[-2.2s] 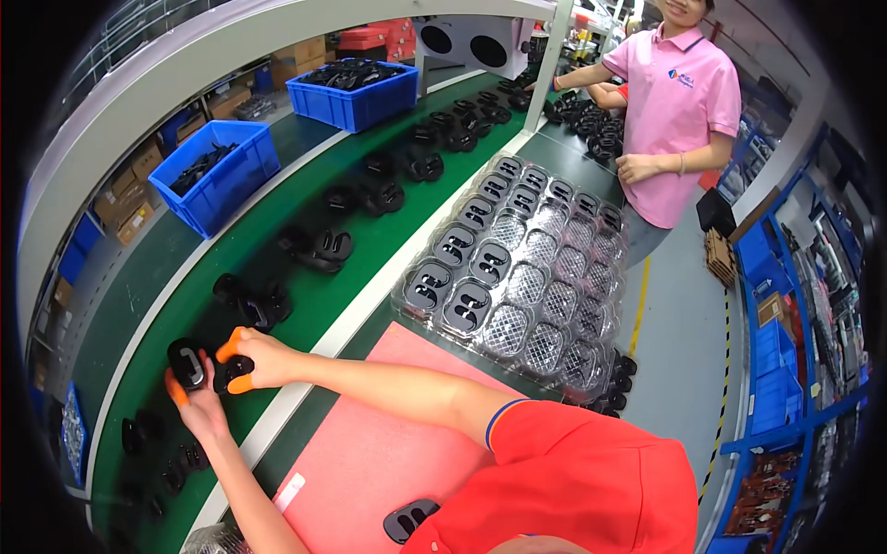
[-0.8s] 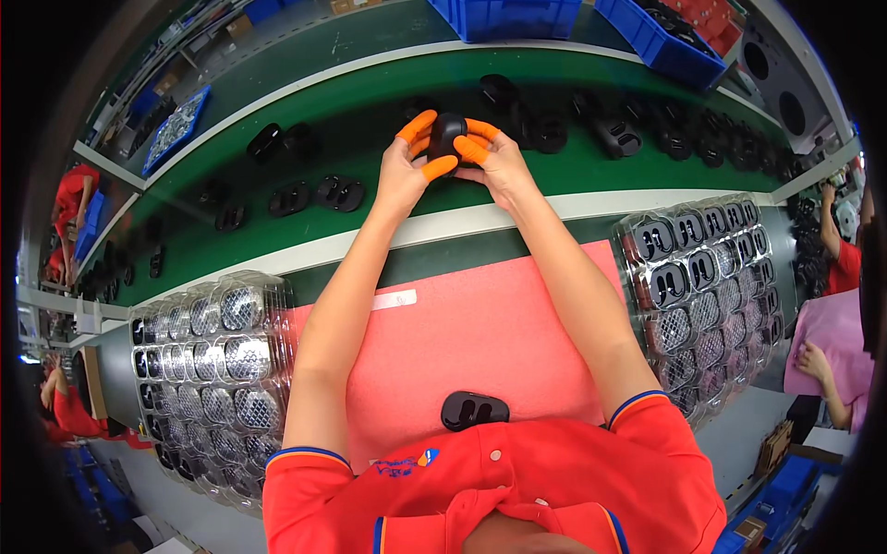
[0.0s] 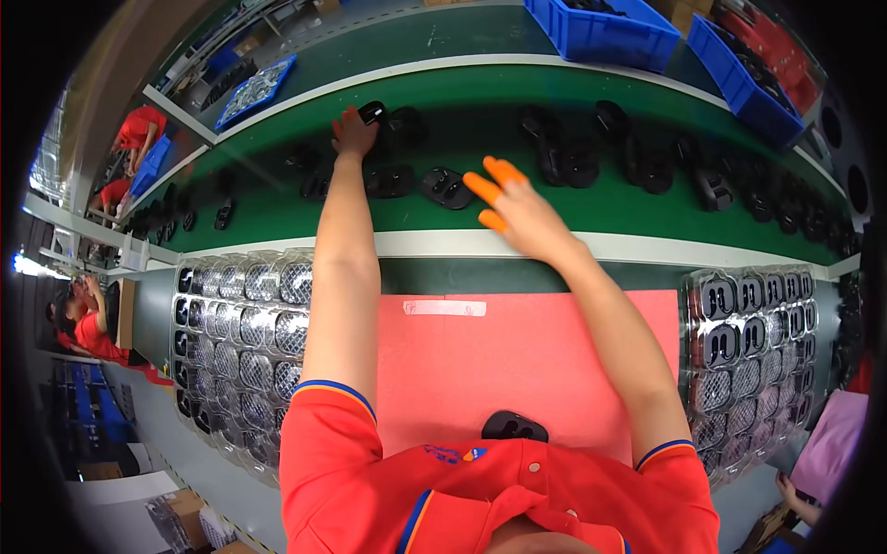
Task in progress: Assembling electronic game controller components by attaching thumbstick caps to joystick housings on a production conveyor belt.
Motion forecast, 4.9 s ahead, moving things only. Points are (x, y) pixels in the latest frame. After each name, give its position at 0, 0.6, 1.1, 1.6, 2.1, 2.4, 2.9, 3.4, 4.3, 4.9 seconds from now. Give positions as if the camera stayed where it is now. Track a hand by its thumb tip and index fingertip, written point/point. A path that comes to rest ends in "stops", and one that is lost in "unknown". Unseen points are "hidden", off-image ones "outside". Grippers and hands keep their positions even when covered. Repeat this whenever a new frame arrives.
black oval two-slot insert: (446, 187) (513, 179) (532, 150) (526, 162) (523, 167) (528, 168) (539, 163) (541, 163) (597, 171) (597, 171)
black oval case shell: (369, 114) (419, 110) (487, 141) (523, 139) (527, 142) (523, 132) (588, 151) stops
black oval two-slot insert: (389, 181) (389, 181) (389, 181) (389, 181) (389, 181) (389, 181) (389, 181) (389, 181) (504, 174) (506, 177)
black oval two-slot insert: (317, 184) (317, 184) (317, 184) (317, 184) (317, 184) (317, 184) (317, 184) (390, 152) (425, 159) (445, 183)
left hand: (371, 124)/(348, 106) (447, 116)/(424, 114) (477, 125)/(481, 118) (533, 159)/(504, 132) (537, 169)/(508, 135) (516, 153)/(502, 125) (475, 135)/(464, 117) (407, 144)/(400, 136) (432, 157)/(435, 144) (670, 498)/(682, 479)
right hand: (498, 203)/(488, 173) (526, 175)/(525, 140) (557, 141)/(557, 118) (545, 146)/(538, 120) (542, 151)/(536, 123) (551, 146)/(548, 124) (557, 151)/(562, 129) (554, 154)/(561, 134) (493, 201)/(486, 183) (506, 211)/(502, 201)

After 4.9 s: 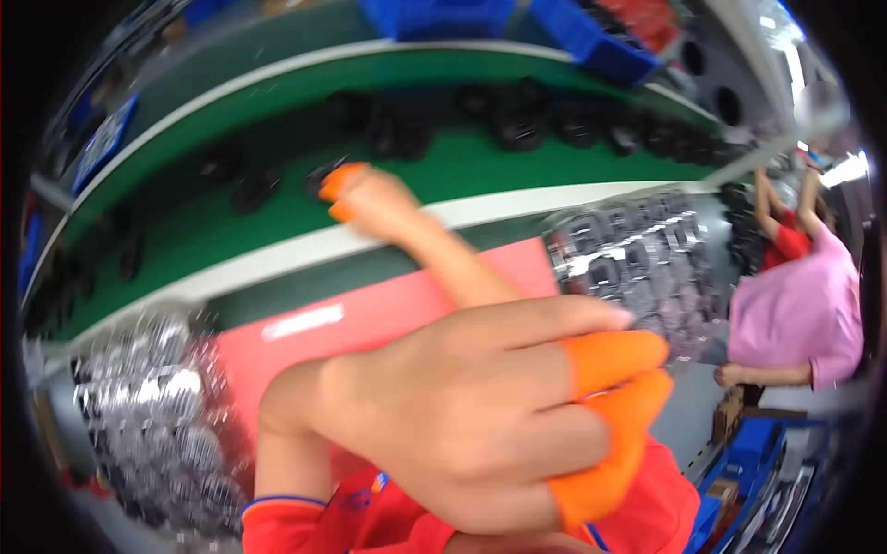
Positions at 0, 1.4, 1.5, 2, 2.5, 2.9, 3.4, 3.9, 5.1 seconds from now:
black oval two-slot insert: (327, 180) (339, 176) (343, 178) (340, 171) (337, 164) (353, 164) (377, 147) (386, 135) (364, 163)
black oval two-slot insert: (255, 190) (255, 190) (255, 190) (255, 190) (310, 166) (334, 230) (411, 377) stops
black oval case shell: hidden hidden hidden hidden hidden hidden hidden (114, 472) (344, 165)
left hand: (584, 442)/(587, 418) (285, 429)/(294, 410) (346, 383)/(355, 363) (451, 234)/(462, 214) (323, 180)/(312, 162) (328, 263)/(333, 222) (288, 366)/(282, 315) (119, 477)/(108, 477) (338, 153)/(334, 141)
right hand: (340, 214)/(334, 205) (340, 209)/(333, 192) (351, 206)/(344, 191) (381, 176)/(377, 164) (346, 190)/(360, 166) (360, 190)/(371, 169) (366, 175)/(380, 138) (369, 160)/(390, 116) (388, 149)/(382, 130)

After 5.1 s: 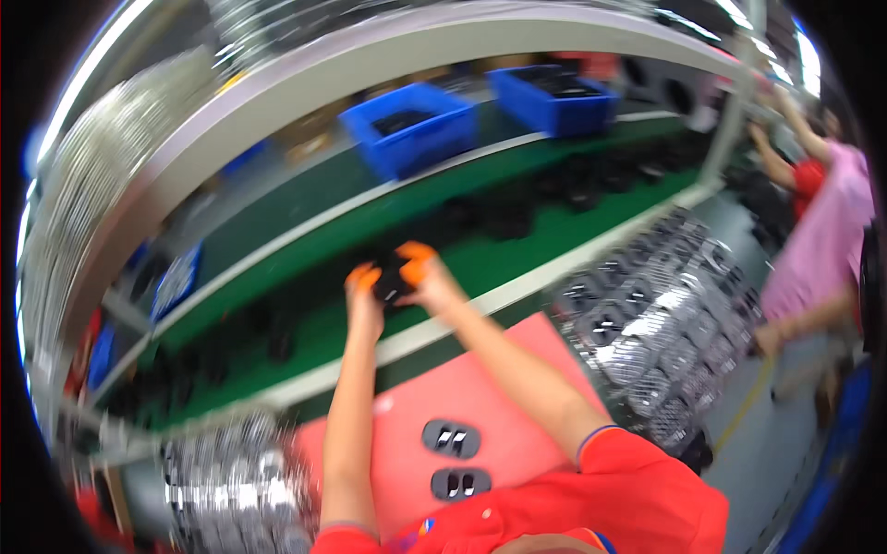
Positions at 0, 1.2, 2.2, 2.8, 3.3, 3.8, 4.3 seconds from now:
black oval two-slot insert: (398, 277) (404, 285) (380, 280) (453, 252) (485, 242) stops
black oval case shell: (383, 281) (376, 273) (378, 279) (439, 261) (434, 256) hidden hidden
black oval two-slot insert: (281, 341) (281, 341) (281, 341) (281, 341) (393, 284) (395, 311) (386, 308)
left hand: (373, 273)/(369, 263) (373, 271)/(360, 264) (357, 272)/(360, 257) (377, 283)/(356, 258) (371, 301)/(356, 258) (237, 391)/(222, 358) outside
right hand: (409, 263)/(403, 248) (388, 282)/(387, 256) (417, 266)/(410, 255) (476, 248)/(471, 231) (365, 294)/(375, 268) (427, 252)/(417, 251) (428, 248)/(415, 251)

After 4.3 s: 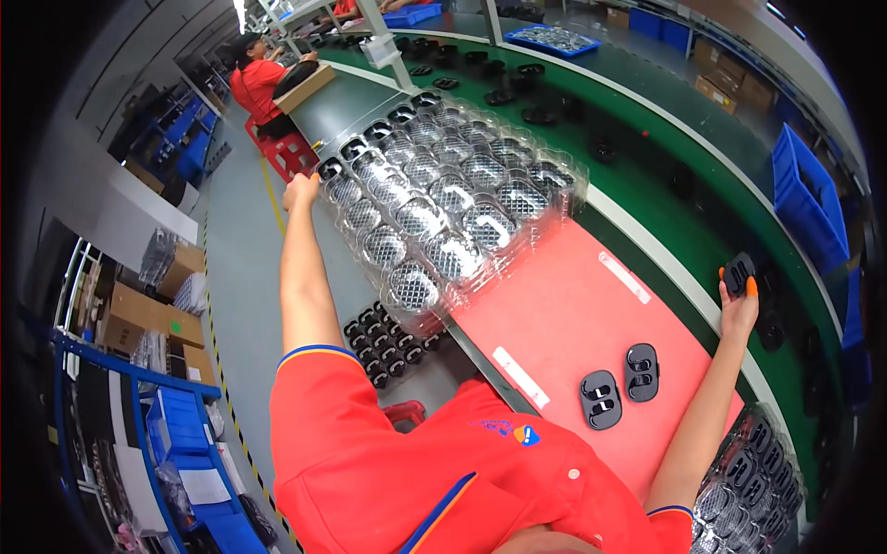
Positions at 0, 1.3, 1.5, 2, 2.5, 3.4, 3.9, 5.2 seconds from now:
black oval two-slot insert: (739, 273) (731, 261) (730, 261) (728, 264) (784, 348) stops
black oval case shell: (308, 183) (737, 243) (739, 242) (741, 248) (706, 226) (726, 251) stops
left hand: (319, 177)/(303, 183) (722, 257)/(721, 231) (726, 264)/(726, 232) (725, 272)/(725, 238) (692, 215)/(697, 197) (704, 225)/(706, 207) (702, 221)/(707, 217) (705, 228)/(710, 227)
right hand: (750, 278)/(741, 266) (740, 265)/(747, 251) (736, 266)/(745, 251) (733, 265)/(740, 255) (773, 262)/(779, 247) unknown

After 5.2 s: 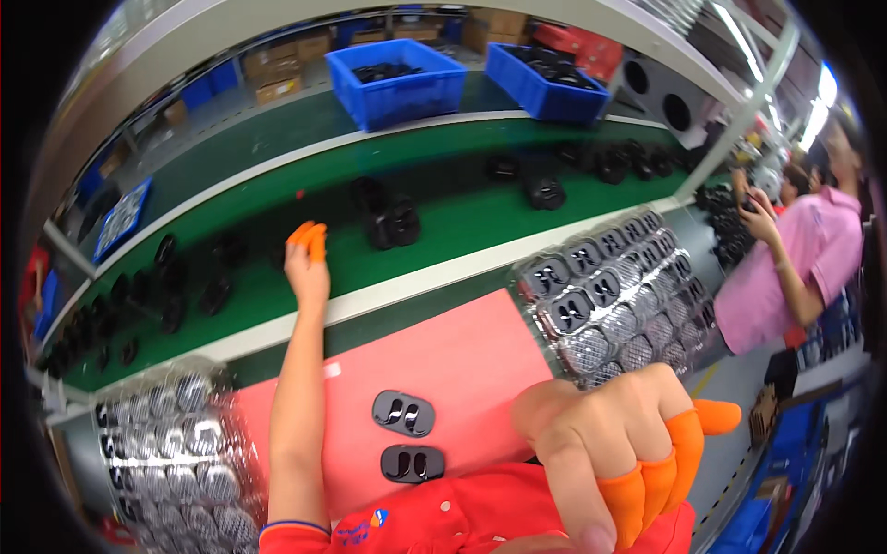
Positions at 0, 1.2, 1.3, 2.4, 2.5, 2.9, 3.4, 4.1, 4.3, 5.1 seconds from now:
black oval two-slot insert: (207, 293) (207, 293) (207, 293) (207, 293) (207, 293) (389, 237) (383, 243) (372, 235) (351, 229) (318, 240)
black oval case shell: (165, 249) (165, 249) (165, 249) (165, 249) (165, 249) (165, 249) (214, 230) (253, 212) (270, 251) (149, 285)
left hand: (318, 237)/(321, 229) (317, 237)/(320, 227) (316, 238)/(320, 228) (323, 237)/(325, 229) (328, 234)/(329, 225) (297, 212)/(293, 203) (208, 229)/(191, 229) (254, 207)/(257, 207) (272, 246)/(278, 240) (346, 245)/(316, 229)
right hand: (758, 414)/(674, 498) (769, 421)/(685, 507) (768, 421)/(684, 509) (716, 329)/(645, 404) (547, 227)/(478, 242) (392, 257)/(393, 231) (369, 264)/(379, 245) (388, 244)/(391, 212) (360, 236)/(364, 215) (348, 234)/(348, 209)

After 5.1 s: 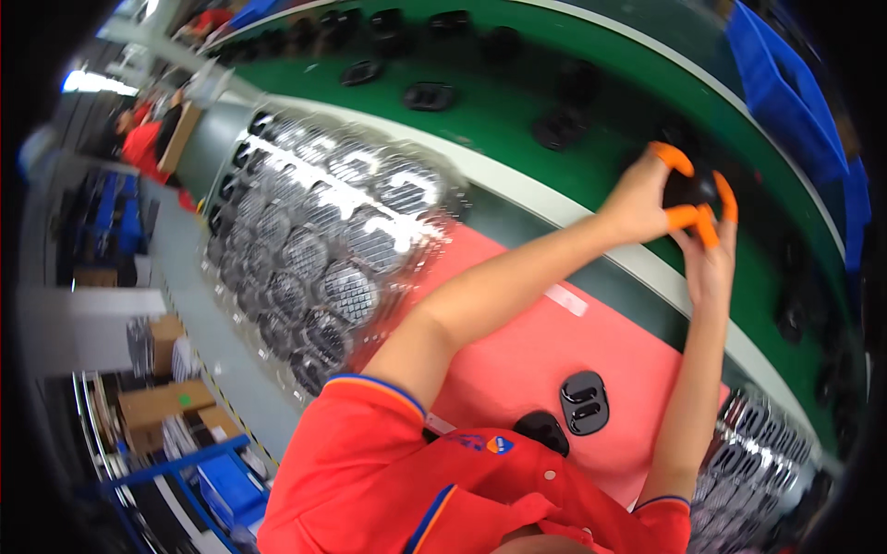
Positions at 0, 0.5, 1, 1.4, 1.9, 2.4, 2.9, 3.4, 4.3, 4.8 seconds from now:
black oval two-slot insert: (697, 205) (701, 202) (650, 198) (680, 204) (519, 338) (534, 334) stops
black oval case shell: (692, 188) (531, 287) hidden hidden hidden hidden hidden hidden hidden hidden
black oval two-slot insert: (559, 129) (559, 129) (559, 129) (559, 129) (559, 129) (624, 178) (499, 258) (449, 318) stops
glossy black case shell with silver inside: hidden hidden hidden hidden (226, 227) (254, 116) (478, 92) stops
left hand: (686, 211)/(675, 165) (672, 174)/(663, 129) (696, 105)/(695, 82) (254, 134)/(239, 119) (222, 220)/(216, 230) (218, 124)/(233, 123) (467, 62)/(488, 74) (448, 59)/(481, 76) (454, 60)/(489, 74) (454, 60)/(482, 74)
right hand: (698, 206)/(709, 178) (730, 210)/(732, 183) (761, 226)/(768, 199) (680, 220)/(678, 192) (585, 314)/(567, 303) (597, 196)/(619, 158) (528, 298)/(508, 251) unknown

